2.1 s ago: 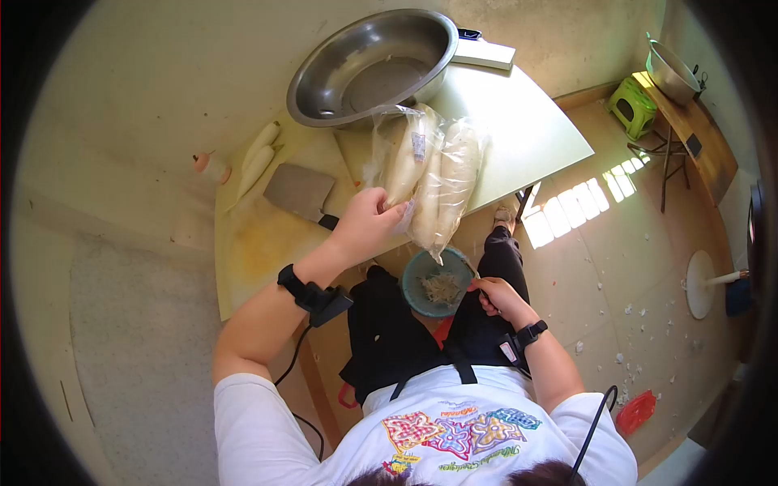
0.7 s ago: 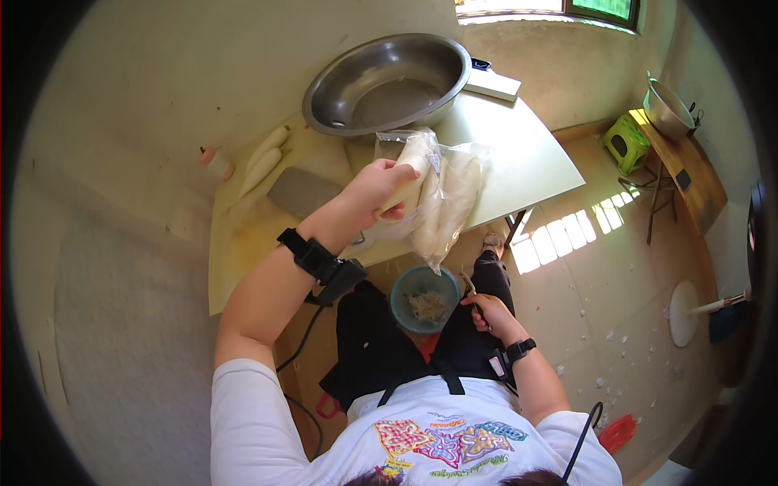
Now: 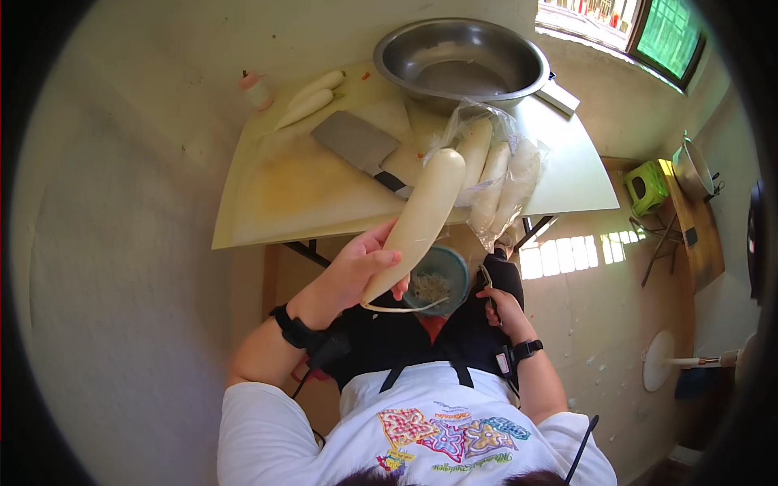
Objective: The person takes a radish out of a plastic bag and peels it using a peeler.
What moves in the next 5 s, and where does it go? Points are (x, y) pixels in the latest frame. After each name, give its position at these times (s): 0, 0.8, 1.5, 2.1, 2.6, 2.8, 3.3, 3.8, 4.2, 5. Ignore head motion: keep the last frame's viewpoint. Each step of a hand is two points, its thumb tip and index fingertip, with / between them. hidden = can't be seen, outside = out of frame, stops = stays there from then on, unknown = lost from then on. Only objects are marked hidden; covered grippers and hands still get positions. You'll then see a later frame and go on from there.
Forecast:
white daikon radish: (421, 219) (392, 307) (409, 315) (410, 319) (409, 307) (409, 307) (409, 309) (410, 313) (410, 312) (416, 307)
metal vegetable peeler: (489, 286) (481, 285) (450, 269) (452, 270) (435, 305) (428, 314) (430, 309) (430, 305) (433, 297) (462, 292)
left hand: (398, 254)/(418, 227) (394, 336)/(400, 304) (411, 342)/(413, 310) (410, 346)/(415, 314) (413, 332)/(412, 305) (415, 331)/(412, 304) (416, 334)/(412, 303) (415, 335)/(409, 306) (415, 337)/(410, 307) (419, 334)/(414, 300)
right hand: (488, 288)/(479, 297) (484, 291)/(477, 301) (430, 307)/(447, 297) (438, 300)/(449, 298) (443, 314)/(443, 318) (434, 325)/(439, 323) (438, 319)/(442, 317) (437, 314)/(443, 314) (438, 309)/(443, 312) (466, 303)/(463, 314)

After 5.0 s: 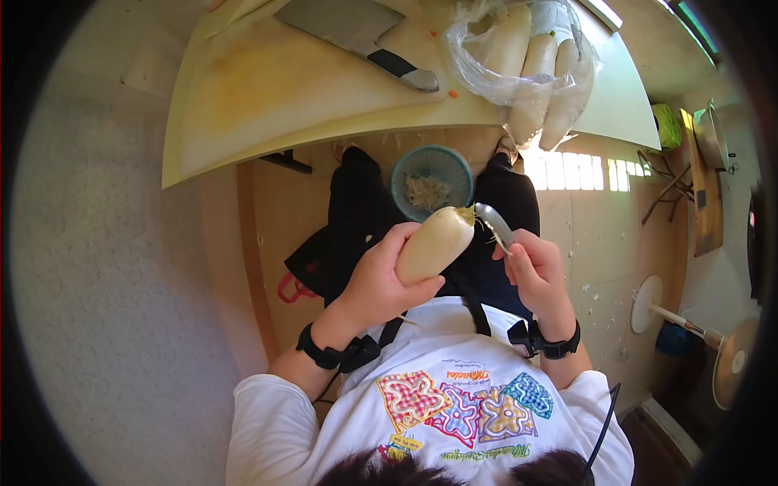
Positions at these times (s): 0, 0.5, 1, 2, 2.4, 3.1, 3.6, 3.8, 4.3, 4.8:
white daikon radish: (433, 245) (431, 244) (432, 246) (445, 255) (441, 264) (428, 262) (438, 276) (432, 259) (428, 253) (420, 256)
metal vegetable peeler: (498, 228) (454, 255) (454, 257) (512, 230) (519, 193) (454, 278) (468, 231) (491, 216) (457, 260) (449, 263)
left hand: (438, 284)/(429, 233) (441, 278)/(426, 233) (441, 281)/(427, 237) (450, 289)/(433, 241) (441, 299)/(432, 253) (444, 297)/(438, 238) (444, 300)/(443, 251) (444, 291)/(440, 243) (442, 280)/(432, 231) (435, 283)/(420, 230)
right hand: (506, 246)/(498, 259) (462, 271)/(471, 261) (462, 271)/(472, 262) (482, 269)/(497, 234) (491, 227)/(491, 208) (463, 293)/(471, 274) (475, 250)/(484, 246) (491, 236)/(497, 240) (465, 275)/(477, 268) (455, 281)/(471, 272)

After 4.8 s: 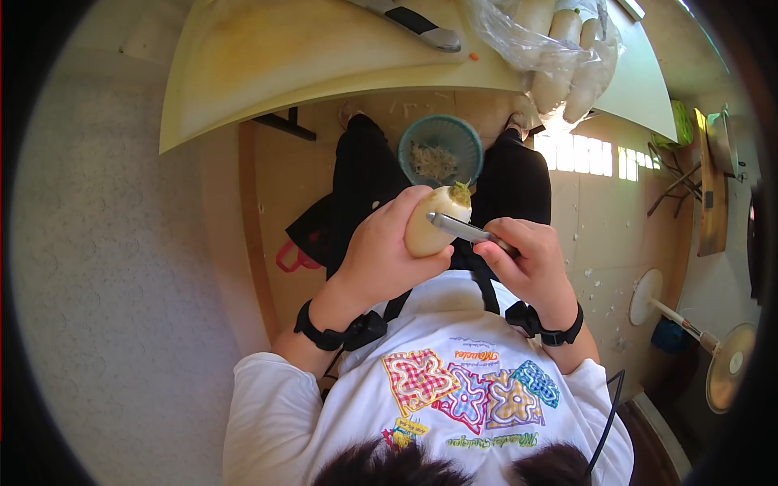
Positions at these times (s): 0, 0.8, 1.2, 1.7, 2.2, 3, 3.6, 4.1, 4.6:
white daikon radish: (435, 221) (448, 228) (434, 206) (444, 216) (444, 218) (448, 229) (444, 222) stops
metal vegetable peeler: (466, 231) (510, 191) (508, 193) (474, 227) (467, 229) (501, 198) (464, 233) (462, 232) (463, 221)
left hand: (449, 252)/(436, 194) (456, 255)/(443, 199) (452, 231)/(440, 182) (461, 249)/(452, 196) (458, 252)/(450, 200) (459, 266)/(453, 213) (460, 252)/(444, 206) (458, 250)/(439, 202) (453, 255)/(435, 206)
right hand: (472, 250)/(488, 241) (515, 211)/(515, 223) (512, 216)/(509, 228) (482, 243)/(495, 233) (477, 246)/(491, 234) (508, 216)/(514, 221) (476, 248)/(487, 243) (471, 245)/(485, 240) (473, 239)/(487, 234)

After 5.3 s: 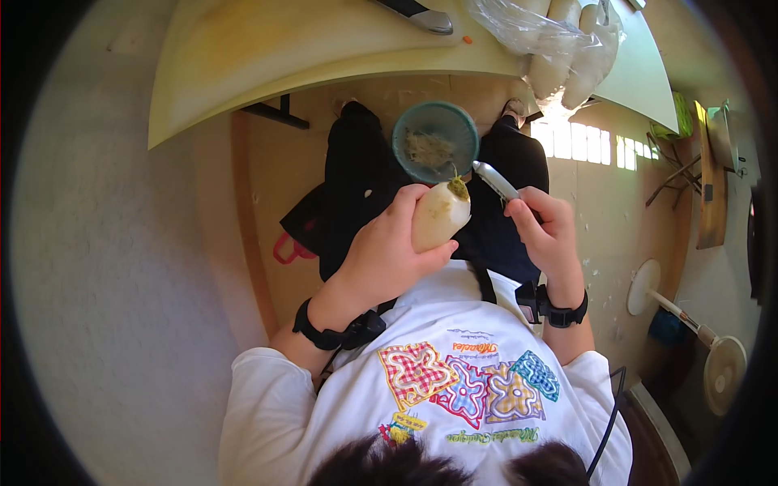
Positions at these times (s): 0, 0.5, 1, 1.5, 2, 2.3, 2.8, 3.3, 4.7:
metal vegetable peeler: (501, 186) (457, 218) (456, 215) (480, 189) (482, 208) (459, 222) (461, 210) stops
right hand: (505, 204)/(509, 211) (469, 236)/(482, 230) (465, 234)/(480, 226) (491, 203)/(499, 208) (491, 223)/(497, 222) (473, 237)/(480, 232) (468, 229)/(480, 224) (468, 225)/(483, 223) (475, 225)/(484, 225)

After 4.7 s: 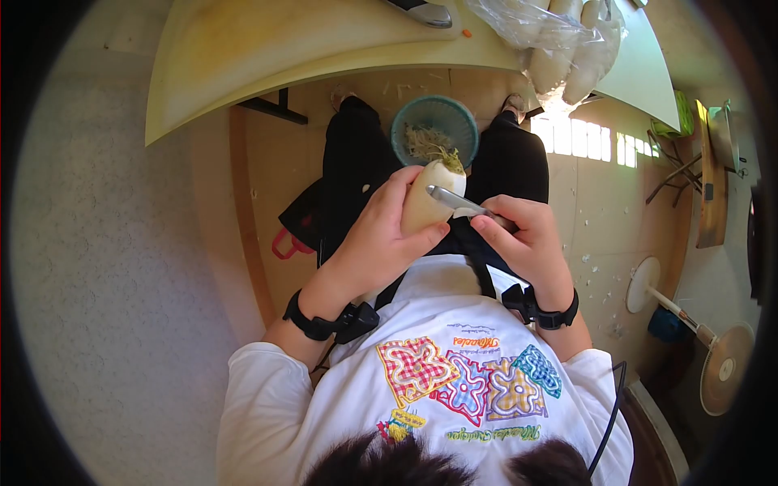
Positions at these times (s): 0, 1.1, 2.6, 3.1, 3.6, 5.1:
white daikon radish: (432, 197) (432, 213) (432, 209) (428, 206) (423, 202) (427, 195)
metal vegetable peeler: (462, 204) (468, 193) (450, 227) (449, 218) (449, 207) (454, 199)
left hand: (443, 229)/(428, 175) (441, 247)/(429, 189) (441, 243)/(425, 185) (433, 236)/(418, 179) (428, 235)/(410, 176) (437, 226)/(418, 174)
right hand: (474, 220)/(483, 221) (479, 210)/(494, 216) (460, 242)/(475, 235) (455, 234)/(476, 227) (458, 221)/(478, 219) (470, 218)/(473, 208)

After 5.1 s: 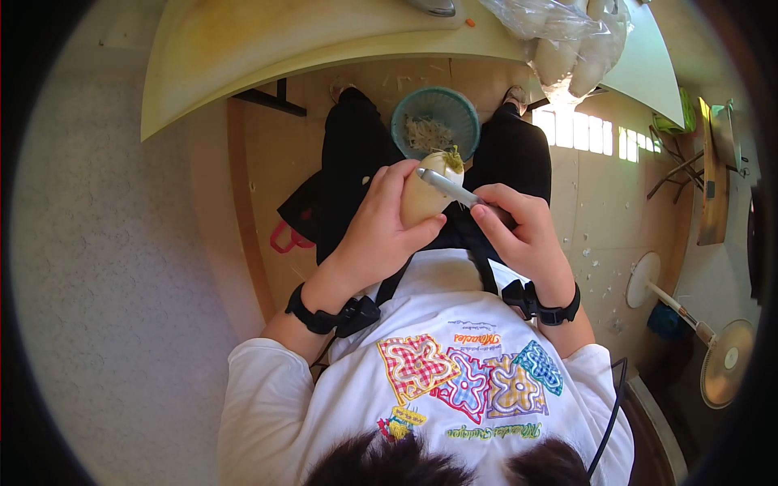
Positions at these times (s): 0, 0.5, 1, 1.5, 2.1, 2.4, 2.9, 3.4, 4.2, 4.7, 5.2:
metal vegetable peeler: (457, 192) (453, 190) (462, 174) (508, 163) (453, 196) (448, 195) (482, 167) (509, 165) (509, 128) (512, 157) (455, 195)
right hand: (473, 212)/(476, 202) (473, 206)/(474, 196) (480, 197)/(477, 191) (513, 185)/(498, 194) (470, 214)/(473, 205) (465, 214)/(470, 205) (494, 186)/(491, 190) (497, 201)/(497, 190) (493, 163)/(498, 154) (501, 191)/(508, 179) (468, 212)/(472, 206)

